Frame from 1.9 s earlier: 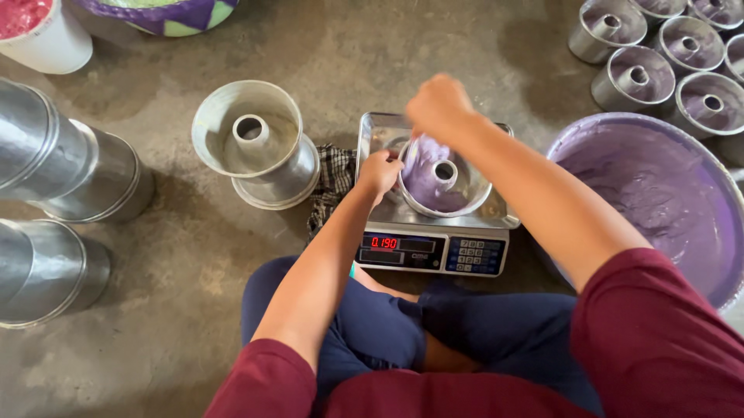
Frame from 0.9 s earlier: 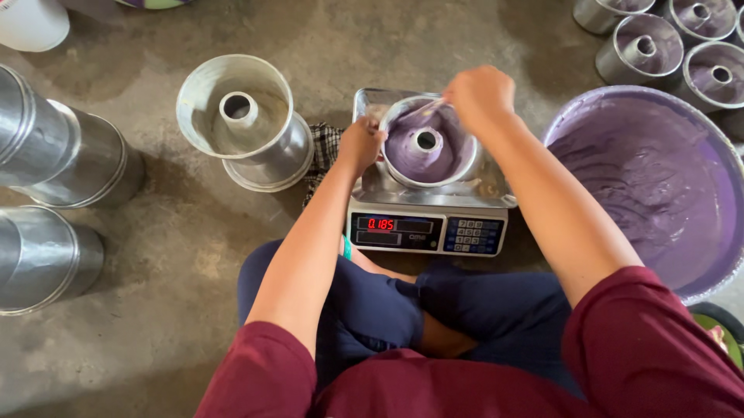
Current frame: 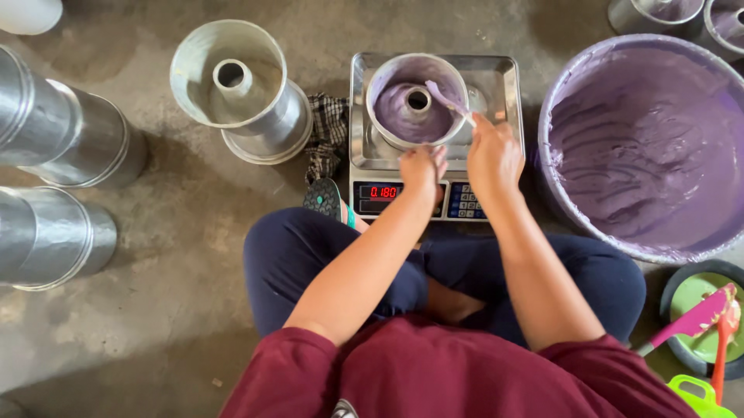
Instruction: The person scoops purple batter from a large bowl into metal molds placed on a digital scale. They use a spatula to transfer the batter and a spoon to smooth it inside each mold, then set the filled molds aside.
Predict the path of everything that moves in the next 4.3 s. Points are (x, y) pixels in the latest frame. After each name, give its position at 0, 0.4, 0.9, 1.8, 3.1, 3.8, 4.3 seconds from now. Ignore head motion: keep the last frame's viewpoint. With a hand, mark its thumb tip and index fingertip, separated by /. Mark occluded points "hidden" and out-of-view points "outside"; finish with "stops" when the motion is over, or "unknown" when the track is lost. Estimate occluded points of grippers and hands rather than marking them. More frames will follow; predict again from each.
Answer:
metal tube cake mold: (417, 102) (417, 102) (417, 102) (388, 11) hidden hidden hidden
metal tube cake mold: (230, 75) (230, 75) (230, 75) (230, 75) (231, 68) (427, 116) (448, 95)
white plastic spoon: (449, 102) (510, 75) (486, 81) (527, 22) (395, 40) (470, 69) (511, 116)
left hand: (429, 145)/(429, 143) (371, 151)/(373, 148) (361, 139)/(364, 131) (357, 47)/(365, 52) (230, 100)/(228, 127) (401, 140)/(405, 145) (452, 176)/(458, 169)
right hand: (477, 128)/(475, 114) (530, 119)/(503, 120) (503, 128)/(479, 125) (527, 77)/(519, 64) (411, 96)/(403, 91) (486, 139)/(484, 121) (505, 180)/(510, 161)

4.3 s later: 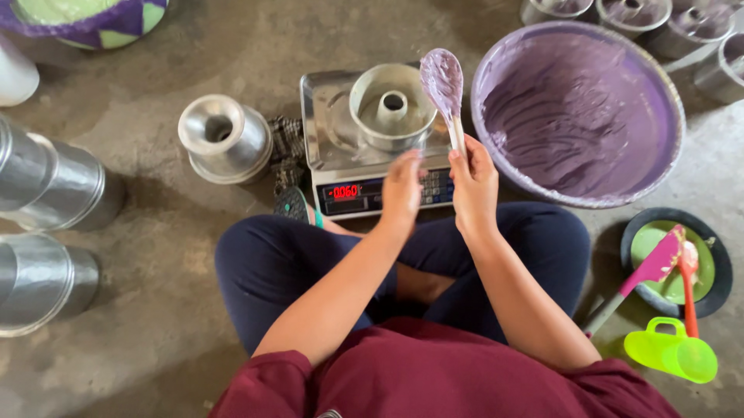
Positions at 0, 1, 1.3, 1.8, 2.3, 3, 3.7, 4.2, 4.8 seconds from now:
white plastic spoon: (446, 98) (507, 125) (522, 127) (537, 109) (558, 93) (549, 81) (536, 87) (517, 80) (526, 94)
pink spatula with gray handle: (639, 275) (642, 240) (638, 241) (680, 200) (610, 170) (594, 140) (587, 123) (588, 129) (600, 141)
left hand: (413, 162)/(419, 156) (493, 157)/(501, 162) (506, 163)/(513, 168) (507, 135)/(524, 144) (517, 115)/(521, 125) (514, 110)/(514, 106) (503, 111)/(504, 114) (494, 119)/(499, 123) (485, 118)/(488, 108)
right hand: (452, 153)/(455, 137) (580, 273)/(606, 258) (600, 269)/(617, 258) (635, 236)/(680, 214) (631, 213)/(629, 180) (596, 174)/(594, 155) (593, 173)/(600, 147) (600, 159)/(599, 144) (606, 176)/(615, 153)

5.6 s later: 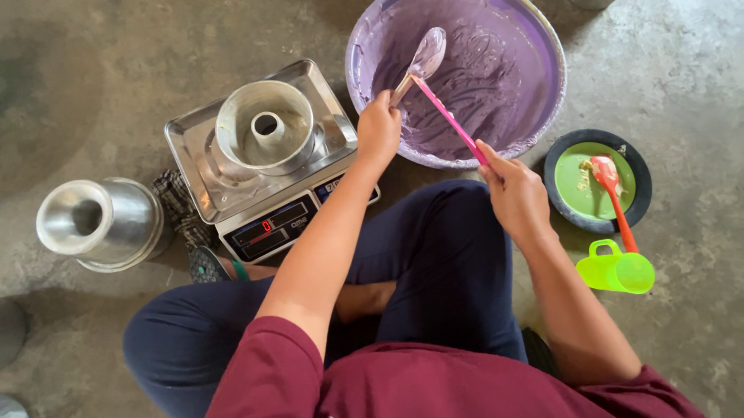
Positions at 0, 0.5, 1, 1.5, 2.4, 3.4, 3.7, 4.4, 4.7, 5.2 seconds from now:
white plastic spoon: (422, 64) (420, 73) (411, 71) (422, 81) (581, 194) (563, 240) stops
pink spatula with gray handle: (462, 131) (456, 135) (478, 108) (485, 92) (608, 205) (594, 91) (566, 112) (452, 135) (422, 120) (416, 71)
large purple plastic bowl: (456, 72) (456, 72) (456, 72) (456, 72) (456, 72) (456, 72) (456, 72) (438, 83) stops
left hand: (392, 107)/(393, 95) (392, 112)/(390, 101) (382, 120)/(385, 110) (448, 122)/(449, 116) (576, 208)/(578, 195) (396, 150)/(394, 152) (407, 146)/(410, 150) (387, 144)/(422, 154) (385, 146)/(428, 154) (396, 154)/(422, 156)
right hand: (484, 169)/(484, 140) (473, 172)/(470, 144) (493, 115)/(492, 100) (472, 123)/(471, 128) (559, 208)/(568, 214) (604, 97)/(600, 92) (583, 107)/(592, 105) (468, 146)/(471, 137) (438, 138)/(445, 131) (425, 81)/(424, 69)

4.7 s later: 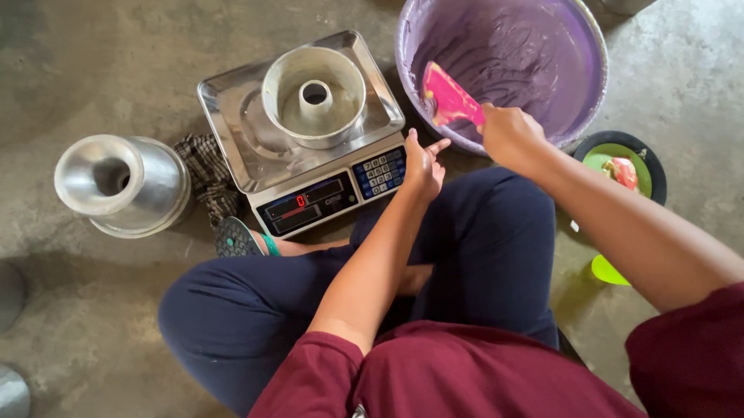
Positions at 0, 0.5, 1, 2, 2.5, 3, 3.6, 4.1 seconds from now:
pink spatula with gray handle: (463, 104) (458, 53) (500, 80) (8, 221) (180, 196) (224, 144) (464, 121) (418, 235)
large purple plastic bowl: (501, 60) (498, 66) (483, 59) (107, 366) (213, 400) (242, 392) outside outside
left hand: (411, 130)/(452, 142) (420, 139)/(445, 143) (428, 98)/(429, 92) outside (15, 378)/(21, 324) (67, 380)/(66, 302) outside/(47, 336) outside
right hand: (478, 125)/(484, 117) (467, 63)/(465, 51) (518, 104)/(510, 79) (215, 170)/(81, 205) (353, 179)/(254, 199) (378, 139)/(309, 145) (510, 144)/(499, 118) (449, 242)/(438, 227)

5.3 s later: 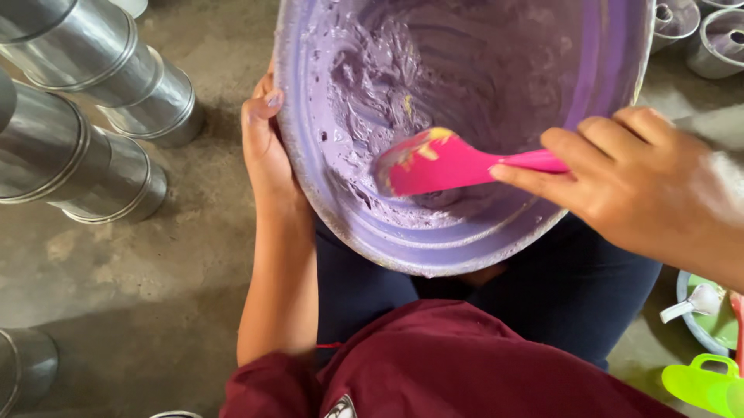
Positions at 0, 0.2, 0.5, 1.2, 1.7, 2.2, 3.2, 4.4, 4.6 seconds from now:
pink spatula with gray handle: (477, 166) (465, 186) (550, 10) (498, 75) (485, 161) (537, 56) (570, 13) (456, 153) (482, 168)
large purple plastic bowl: (459, 104) (480, 108) (480, 117) (472, 127) (484, 125) (463, 128) (470, 127) (418, 94) (431, 103)
left hand: (274, 97)/(295, 58) (302, 82)/(321, 78) (304, 96)/(318, 98) (319, 133)/(337, 94) (326, 141)/(347, 103) (309, 150)/(329, 96) (313, 154)/(312, 158) (316, 141)/(306, 153) (280, 127)/(280, 100)
right hand: (568, 176)/(509, 156) (526, 177)/(471, 160) (596, 74)/(548, 40) (580, 109)/(569, 80) (522, 158)/(479, 138) (593, 84)/(570, 60) (636, 33)/(630, 38) (491, 163)/(474, 186) (509, 184)/(494, 155)

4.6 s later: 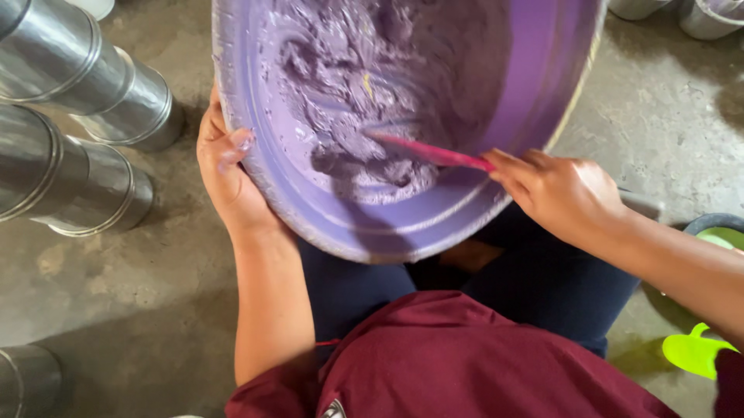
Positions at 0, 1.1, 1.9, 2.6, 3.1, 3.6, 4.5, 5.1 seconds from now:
pink spatula with gray handle: (465, 160) (445, 14) outside (513, 127) (418, 85) (437, 158) (439, 124) (466, 31)
large purple plastic bowl: (405, 99) (445, 125) (446, 118) (409, 86) (456, 98) (413, 98) (449, 106) (411, 108)
left hand: (246, 136)/(245, 107) (299, 145)/(291, 158) (299, 188)/(293, 188) (238, 195)/(237, 194) (253, 206)/(245, 207) (255, 200)/(241, 206) (322, 209)/(307, 218) (315, 210)/(299, 219)
right hand: (493, 175)/(476, 146) (517, 52)/(515, 29) outside (527, 131)/(509, 122) (464, 93)/(426, 71) (482, 164)/(452, 140) (461, 138)/(431, 124) (495, 69)/(469, 65)

